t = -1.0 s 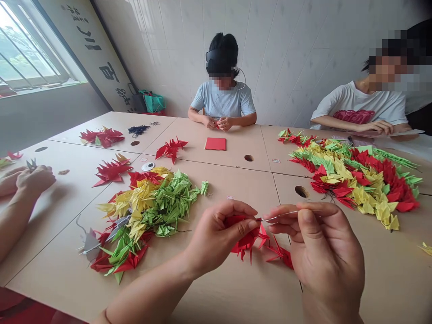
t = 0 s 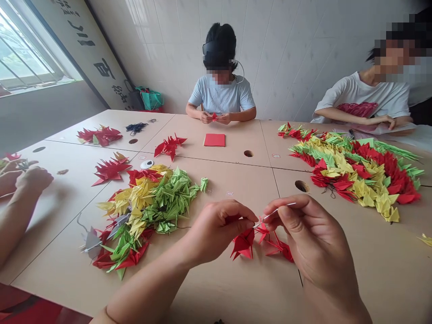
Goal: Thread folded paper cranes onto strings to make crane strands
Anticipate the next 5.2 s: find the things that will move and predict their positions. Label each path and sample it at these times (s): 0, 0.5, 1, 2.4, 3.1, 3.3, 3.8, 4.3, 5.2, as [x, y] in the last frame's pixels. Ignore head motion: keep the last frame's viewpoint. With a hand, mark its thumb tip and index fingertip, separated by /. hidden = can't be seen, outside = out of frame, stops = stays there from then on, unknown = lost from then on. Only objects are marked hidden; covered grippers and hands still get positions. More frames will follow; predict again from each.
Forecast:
red paper crane: [232, 219] [229, 216] [227, 214] [223, 219] [229, 213] [230, 216] [232, 221] [234, 224] hidden
strand of red paper cranes: [261, 242] [259, 242] [260, 240] [258, 239] [258, 240] [258, 241] [257, 243] [257, 243] [246, 246]
threading needle: [275, 211] [268, 212] [276, 207] [275, 212] [276, 217] [273, 217] [266, 222] [268, 226] [280, 211]
left hand: [253, 222]/[257, 225] [248, 219]/[252, 219] [246, 217]/[250, 217] [242, 218]/[245, 214] [251, 221]/[248, 215] [253, 221]/[248, 220] [256, 227]/[252, 229] [258, 231]/[252, 234] [254, 223]/[250, 226]
right hand: [281, 209]/[275, 209] [268, 213]/[265, 211] [284, 205]/[281, 205] [276, 215]/[282, 220] [281, 224]/[291, 224] [281, 226]/[290, 225] [285, 229]/[296, 228] [303, 224]/[315, 226] [269, 213]/[265, 210]

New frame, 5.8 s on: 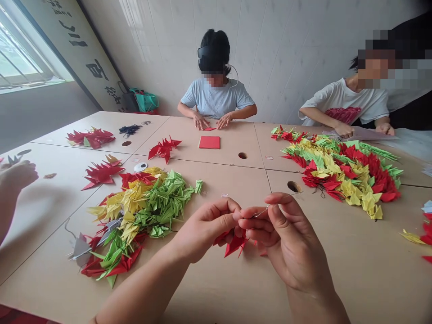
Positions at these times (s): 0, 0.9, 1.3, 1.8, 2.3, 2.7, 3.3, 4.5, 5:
red paper crane: hidden hidden hidden hidden [223, 209] [221, 203] [221, 211] [240, 224] [219, 192]
strand of red paper cranes: [236, 242] [243, 230] [247, 228] [251, 231] [247, 242] [239, 243] [237, 255] hidden [245, 247]
threading needle: [265, 210] [267, 207] [286, 203] [296, 210] [287, 205] [253, 210] [240, 222] hidden [253, 207]
left hand: [242, 212]/[240, 221] [278, 293]/[304, 268] [277, 296]/[300, 273] [280, 304]/[299, 284] [219, 222]/[227, 181] [220, 213]/[210, 172] [220, 224]/[216, 183] [251, 249]/[230, 210] [222, 203]/[216, 183]
right hand: [272, 205]/[268, 202] [274, 202]/[269, 200] [278, 205]/[273, 203] [281, 217]/[275, 210] [269, 218]/[265, 211] [255, 232]/[249, 225] [246, 239]/[244, 241] [251, 233]/[245, 228] [262, 228]/[259, 221]

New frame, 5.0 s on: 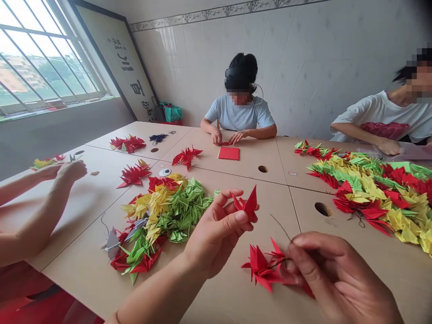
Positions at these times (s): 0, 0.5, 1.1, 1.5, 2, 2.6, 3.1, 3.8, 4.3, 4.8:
red paper crane: [246, 206] [277, 245] [277, 253] [275, 254] [276, 252] [275, 247] [280, 241] [256, 208] [256, 212] [258, 214]
strand of red paper cranes: [271, 268] [257, 260] [260, 275] [266, 276] [268, 275] [271, 273] [276, 275] [269, 255] [255, 278] [256, 278]
threading needle: [281, 227] [275, 229] [268, 232] [267, 233] [267, 232] [266, 227] [274, 226] [287, 225] [262, 236] [266, 237]
left hand: [250, 218]/[242, 196] [278, 268]/[277, 249] [284, 266]/[260, 253] [279, 260]/[257, 246] [274, 248]/[256, 243] [269, 241]/[257, 239] [265, 255]/[286, 250] [245, 207]/[239, 212] [244, 211]/[238, 216] [251, 217]/[243, 219]
right hand: [291, 251]/[288, 242] [282, 247]/[278, 253] [281, 253]/[291, 274] [281, 252]/[288, 272] [282, 247]/[293, 270] [282, 244]/[286, 262] [284, 233]/[282, 251] [295, 269]/[285, 255] [267, 266]/[255, 255] [271, 264]/[261, 260]

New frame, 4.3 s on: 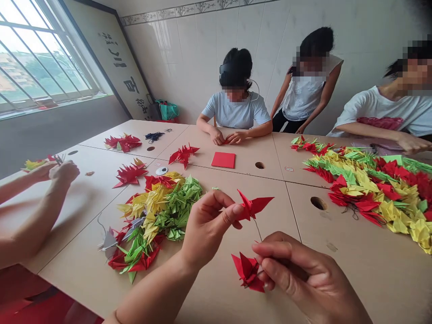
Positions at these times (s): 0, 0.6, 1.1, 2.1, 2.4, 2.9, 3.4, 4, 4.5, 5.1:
red paper crane: [252, 207] [254, 209] [258, 214] [263, 216] [266, 220] [269, 224] [269, 225] [270, 237] [276, 251] [279, 260]
strand of red paper cranes: [251, 272] [252, 272] [252, 263] [260, 259] [260, 260] [260, 261] [260, 262] [263, 268] [258, 275] [258, 282]
threading needle: [259, 230] [262, 231] [269, 239] [261, 212] [261, 211] hidden hidden hidden hidden hidden
left hand: [240, 206]/[235, 212] [247, 212]/[239, 214] [252, 220]/[249, 219] [251, 220]/[260, 207] [252, 226]/[268, 220] [263, 235]/[268, 230] [257, 231]/[263, 235] [258, 241]/[261, 245] [263, 251]/[264, 253] [265, 260]/[263, 262]
right hand: [263, 260]/[251, 249] [267, 257]/[257, 254] [271, 253]/[260, 231] [272, 234]/[265, 231] [278, 237]/[269, 234] [277, 241]/[270, 236] [276, 241]/[270, 237] [286, 217]/[274, 225] [273, 222]/[262, 232] [282, 223]/[282, 241]

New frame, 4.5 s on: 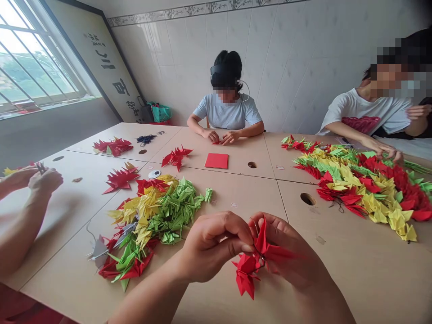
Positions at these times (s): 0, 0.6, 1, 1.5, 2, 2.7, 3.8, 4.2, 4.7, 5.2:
red paper crane: [265, 248] [267, 256] [267, 254] [261, 251] [260, 248] [240, 245] [193, 254] [194, 255] [195, 257] [194, 260]
strand of red paper cranes: [248, 273] [248, 279] [249, 275] [249, 269] [260, 266] [269, 268] [249, 265] [250, 265] [246, 263] [249, 265]
threading needle: hidden hidden [273, 226] [291, 219] [269, 207] [293, 215] [265, 319] outside stops
left hand: [252, 248]/[252, 250] [253, 257]/[252, 259] [252, 261]/[251, 260] [253, 250]/[262, 248] [249, 247]/[259, 249] [230, 241]/[241, 233] [197, 235]/[201, 234] [194, 248]/[200, 243] [196, 247]/[197, 239] [194, 249]/[197, 244]
right hand: [262, 220]/[253, 230] [270, 220]/[271, 238] [278, 216]/[276, 226] [299, 208]/[298, 213] [277, 231]/[266, 226] [293, 231]/[293, 239] outside [299, 305]/[292, 288] [302, 278]/[300, 266] [307, 280]/[303, 277]

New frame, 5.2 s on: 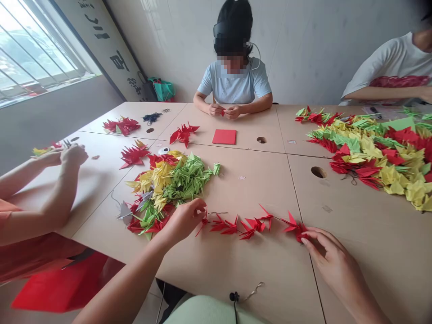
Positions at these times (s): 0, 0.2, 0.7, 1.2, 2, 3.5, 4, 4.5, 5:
red paper crane: [204, 221] [204, 221] [206, 223] [206, 206] [215, 208] [216, 209] [216, 209] [217, 210] [219, 211]
strand of red paper cranes: [253, 226] [253, 226] [253, 225] [261, 226] [265, 225] [267, 230] [267, 232] [277, 231] [283, 233]
left hand: [204, 213]/[206, 209] [203, 217]/[208, 213] [205, 217]/[208, 213] [205, 201]/[202, 198] [215, 205]/[211, 202] [215, 206]/[213, 203] [216, 205]/[213, 204] [217, 207]/[213, 205] [217, 209]/[214, 205]
right hand: [306, 238]/[303, 236] [303, 239]/[300, 237] [305, 240]/[301, 239] [333, 246]/[327, 245] [341, 254]/[315, 236] [272, 236]/[266, 231] [261, 230]/[258, 230] [252, 226]/[247, 224] [239, 220]/[233, 216]

